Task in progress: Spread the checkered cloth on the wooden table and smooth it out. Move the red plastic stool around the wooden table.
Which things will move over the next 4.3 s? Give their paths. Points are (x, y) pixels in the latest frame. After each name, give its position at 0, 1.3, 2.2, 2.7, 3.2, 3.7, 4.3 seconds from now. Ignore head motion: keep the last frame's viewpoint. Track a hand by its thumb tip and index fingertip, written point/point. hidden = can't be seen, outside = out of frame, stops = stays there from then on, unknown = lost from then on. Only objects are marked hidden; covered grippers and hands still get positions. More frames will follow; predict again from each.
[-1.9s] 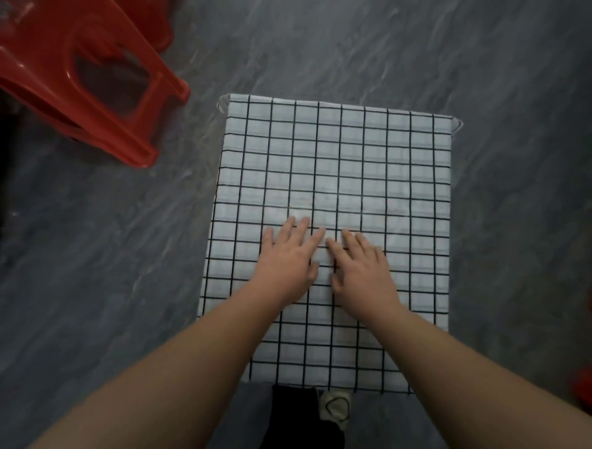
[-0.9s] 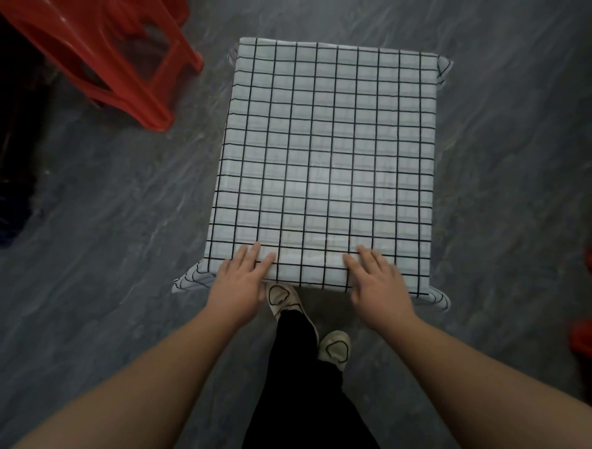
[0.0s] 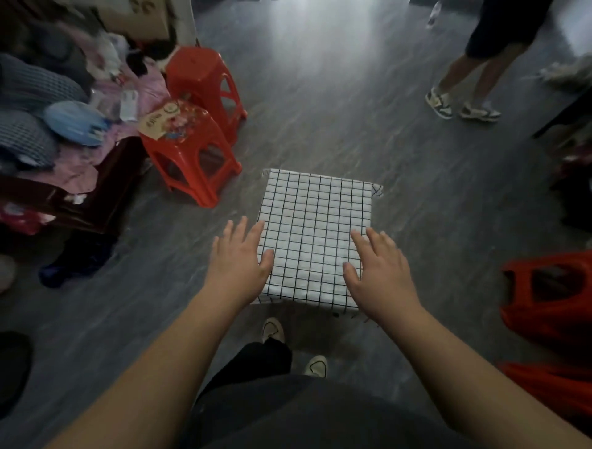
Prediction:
red plastic stool with floral seat: (188, 148) (188, 148) (188, 148) (188, 148) (192, 148) (189, 142) (149, 92)
left hand: (270, 246)/(258, 215) outside (36, 47)/(27, 30) (100, 50)/(102, 42) (155, 111)/(147, 103) (150, 104)/(142, 100) (78, 45)/(67, 38)
right hand: (346, 260)/(355, 227) outside (79, 43)/(88, 25) (131, 57)/(147, 54) (169, 108)/(198, 119) (173, 108)/(195, 111) (114, 37)/(146, 38)

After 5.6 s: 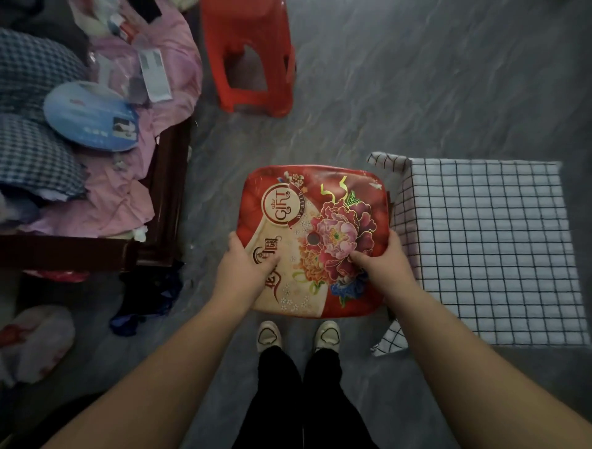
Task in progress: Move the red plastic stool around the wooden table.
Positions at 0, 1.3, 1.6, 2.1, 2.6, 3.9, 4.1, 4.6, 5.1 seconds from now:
red plastic stool with floral seat: (314, 241) (325, 206) stops
plain red plastic stool: (250, 46) (250, 46) (250, 46) (250, 46) (250, 46) (250, 46) (250, 46) (254, 42) outside
left hand: (277, 256)/(243, 238) (253, 246)/(225, 212) (210, 299)/(153, 224) (25, 224)/outside outside outside outside outside outside
right hand: (347, 252)/(376, 231) (353, 237)/(366, 198) (356, 290)/(370, 202) (135, 205)/(146, 111) outside outside outside outside/(283, 5) outside

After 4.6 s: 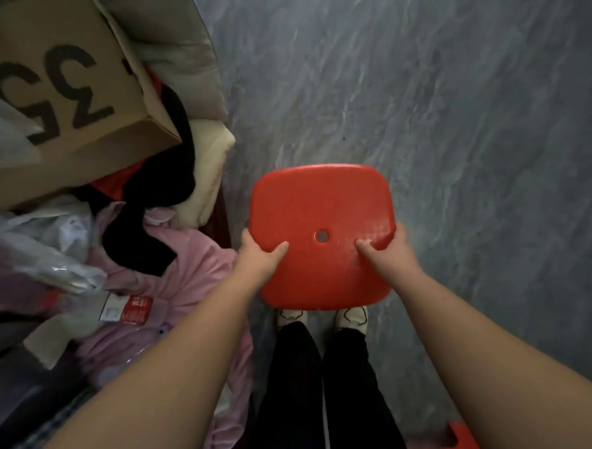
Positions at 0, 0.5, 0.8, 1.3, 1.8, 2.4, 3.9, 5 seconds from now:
plain red plastic stool: (322, 236) (350, 223) (448, 210) outside outside outside (542, 324) (542, 324)
left hand: (286, 243)/(245, 230) (293, 229)/(236, 202) unknown
right hand: (355, 241)/(395, 225) (435, 246)/(481, 237) unknown

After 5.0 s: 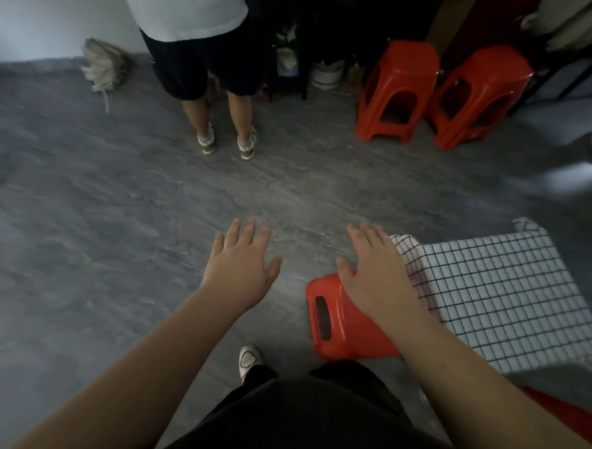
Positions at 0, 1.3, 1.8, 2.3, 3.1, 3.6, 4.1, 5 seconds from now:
plain red plastic stool: (398, 90) (398, 90) (398, 90) (398, 90) (398, 96) (395, 103) (429, 68) (448, 127)
left hand: (279, 253)/(265, 220) (385, 15)/(381, 13) outside outside (413, 41)/(415, 36) (411, 44)/(414, 42) outside (481, 20)/(481, 17)
right hand: (341, 259)/(354, 227) (413, 37)/(433, 30) outside outside (412, 57)/(420, 69) (414, 64)/(425, 79) (456, 3)/(478, 15) (476, 48)/(504, 70)

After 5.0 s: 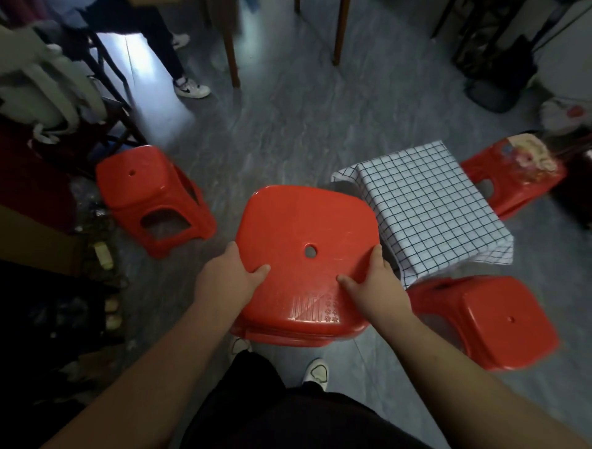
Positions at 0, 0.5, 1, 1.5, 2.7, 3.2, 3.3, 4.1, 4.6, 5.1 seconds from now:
plain red plastic stool: (309, 261) (329, 246) (324, 247) (319, 252) (310, 253) stops
plain red plastic stool: (151, 196) (151, 196) (151, 196) (151, 196) (151, 196) (151, 196) (151, 196) (151, 196) (157, 196) (133, 168)
left hand: (270, 264)/(240, 258) (306, 230)/(280, 226) (316, 230)/(296, 228) (312, 241)/(294, 243) (249, 205)/(215, 198) (56, 195)/(22, 176) (38, 185)/(5, 166) (66, 133)/(48, 129) (119, 179)/(92, 178) (86, 148)/(55, 139)
right hand: (338, 275)/(379, 240) (364, 236)/(397, 206) (354, 231)/(370, 210) (343, 233)/(353, 212) (293, 183)/(276, 158) (115, 178)/(100, 146) (95, 172)/(84, 140) (110, 126)/(112, 113) (148, 170)/(166, 154) (120, 133)/(137, 115)

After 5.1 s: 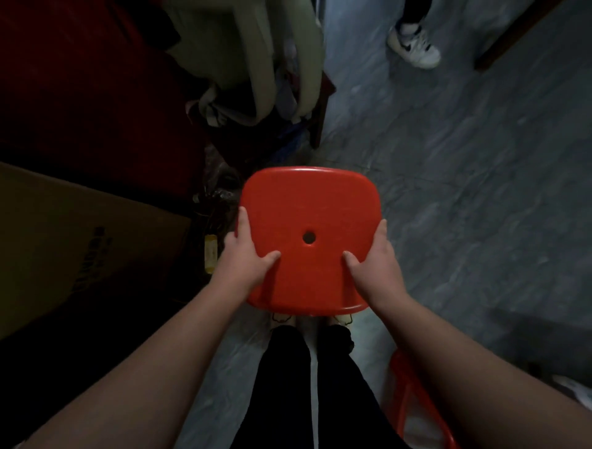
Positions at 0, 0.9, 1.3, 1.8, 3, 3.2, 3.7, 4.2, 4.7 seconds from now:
plain red plastic stool: (310, 240) (418, 224) (574, 263) outside outside outside outside outside outside

